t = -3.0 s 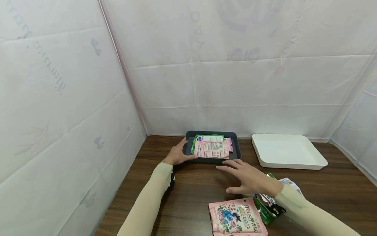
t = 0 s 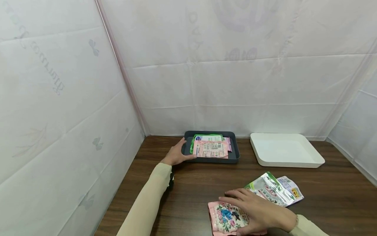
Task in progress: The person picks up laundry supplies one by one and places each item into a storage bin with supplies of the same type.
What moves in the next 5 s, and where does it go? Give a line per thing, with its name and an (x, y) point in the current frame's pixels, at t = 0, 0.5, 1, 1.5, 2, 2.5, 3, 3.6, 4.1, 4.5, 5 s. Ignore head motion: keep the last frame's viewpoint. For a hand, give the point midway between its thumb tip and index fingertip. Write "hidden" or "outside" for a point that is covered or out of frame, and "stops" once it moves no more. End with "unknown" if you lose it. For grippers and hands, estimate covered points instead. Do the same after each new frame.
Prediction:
pink floral pouch: (236, 217) (236, 216) (236, 214) (236, 213) (236, 213) (236, 214) (236, 214) (236, 213) (237, 210) (238, 207) (239, 203)
right hand: (222, 216) (223, 217) (223, 215) (223, 214) (225, 217) (223, 215) (224, 215) (224, 215) (228, 215) (229, 213) (233, 210)

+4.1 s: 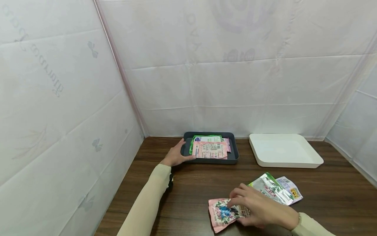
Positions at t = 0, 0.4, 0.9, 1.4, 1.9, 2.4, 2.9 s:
pink floral pouch: (236, 211) (238, 208) (239, 203) (239, 198) (238, 191) (236, 182) (234, 175)
right hand: (227, 216) (229, 213) (233, 211) (233, 206) (234, 199) (233, 190) (231, 182)

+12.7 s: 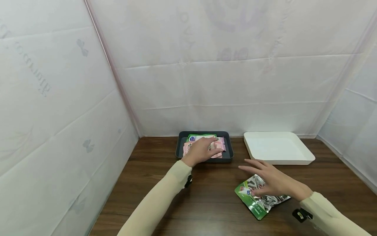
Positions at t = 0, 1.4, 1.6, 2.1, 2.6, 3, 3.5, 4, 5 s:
green and silver pouch: (261, 195) (261, 195) (261, 195) (261, 195) (259, 194) (259, 194) (259, 193) (260, 192) (266, 185)
left hand: (216, 146) (246, 153) (247, 155) stops
right hand: (241, 181) (254, 198) (253, 199) (252, 200) (252, 200) (252, 199) (252, 199) (255, 194) (266, 183)

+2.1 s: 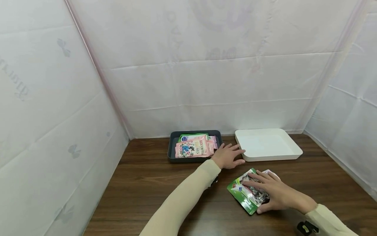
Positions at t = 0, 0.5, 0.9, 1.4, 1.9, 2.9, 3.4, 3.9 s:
green and silver pouch: (252, 191) (251, 191) (251, 191) (251, 190) (252, 189) (257, 182) (262, 174) (266, 160)
right hand: (245, 197) (244, 197) (244, 196) (245, 196) (247, 191) (257, 180) (264, 172) (270, 160)

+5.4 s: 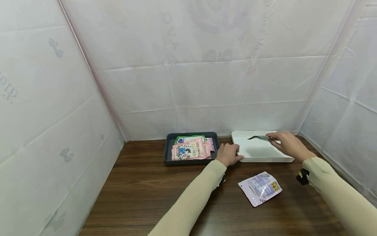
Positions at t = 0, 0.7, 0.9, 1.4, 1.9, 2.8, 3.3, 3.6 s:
right hand: (264, 139) (260, 137) (261, 137) (265, 138) (268, 142) (266, 149) stops

